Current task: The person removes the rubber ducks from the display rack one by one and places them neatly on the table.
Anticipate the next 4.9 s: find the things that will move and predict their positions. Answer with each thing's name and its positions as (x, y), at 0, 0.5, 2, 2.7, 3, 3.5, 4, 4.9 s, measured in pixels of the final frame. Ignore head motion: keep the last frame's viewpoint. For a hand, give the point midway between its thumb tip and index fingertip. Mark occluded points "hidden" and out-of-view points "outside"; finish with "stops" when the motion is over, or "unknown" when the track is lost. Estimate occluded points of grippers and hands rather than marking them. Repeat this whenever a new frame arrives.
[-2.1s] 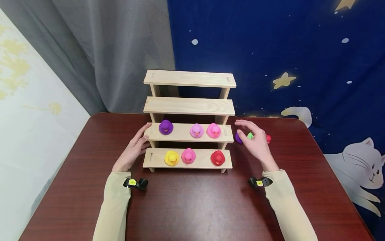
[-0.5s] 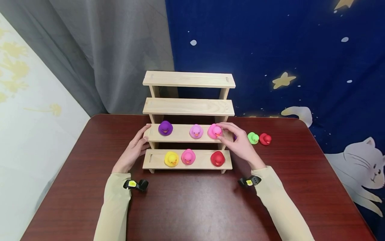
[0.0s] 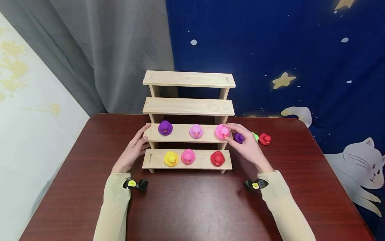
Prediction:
bright pink rubber duck: (222, 133) (231, 134) (244, 144) (244, 150) stops
right hand: (220, 133) (230, 135) (244, 146) (242, 151) (242, 152) (242, 151) (244, 146) (238, 138)

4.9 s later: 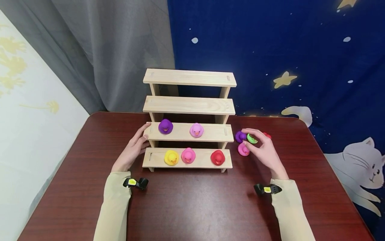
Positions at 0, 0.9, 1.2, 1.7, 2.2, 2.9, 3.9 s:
light pink rubber duck: (197, 130) (197, 130) (197, 130) (197, 130) (197, 130) (198, 132) (209, 131)
right hand: (239, 137) (220, 134) (212, 132) (201, 130) (190, 131) (193, 131) (205, 131)

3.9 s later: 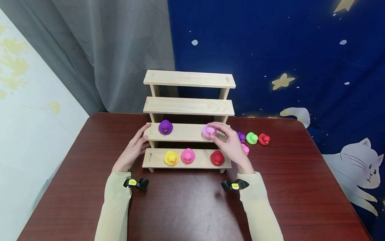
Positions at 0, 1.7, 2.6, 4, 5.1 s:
light pink rubber duck: (209, 132) (237, 130) (259, 137) (257, 149) (255, 150)
right hand: (205, 131) (234, 131) (256, 137) (254, 149) (254, 147)

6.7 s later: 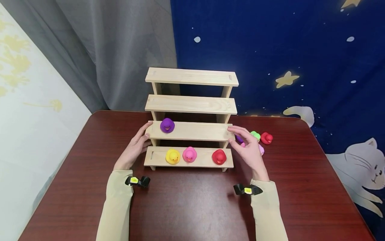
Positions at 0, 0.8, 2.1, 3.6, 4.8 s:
purple rubber duck: (167, 125) (167, 125) (167, 125) (171, 128) (197, 132)
right hand: (225, 135) (203, 133) (168, 125) (164, 127) (192, 132)

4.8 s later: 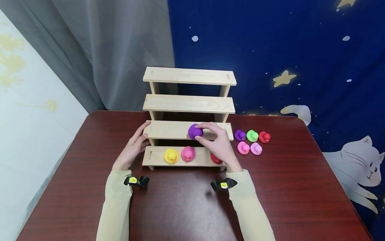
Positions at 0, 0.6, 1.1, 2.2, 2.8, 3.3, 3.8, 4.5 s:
purple rubber duck: (196, 132) (218, 130) (236, 133) (265, 141) (272, 144) (270, 149) stops
right hand: (191, 132) (214, 130) (232, 133) (264, 141) (270, 143) (269, 147) (268, 149) (258, 143)

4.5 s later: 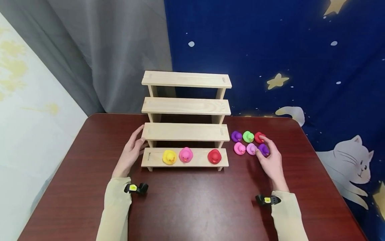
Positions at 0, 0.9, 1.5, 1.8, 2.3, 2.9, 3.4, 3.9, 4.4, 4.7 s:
red rubber duck: (214, 157) (214, 157) (212, 157) (212, 157) (212, 156) (224, 154) (234, 154) (242, 157) (243, 160) (243, 161)
left hand: (138, 131) (141, 149) (142, 154) stops
right hand: (253, 143) (218, 151) (206, 157) (206, 156) (207, 156) (220, 154) (231, 153) (239, 156) (240, 158) (240, 160)

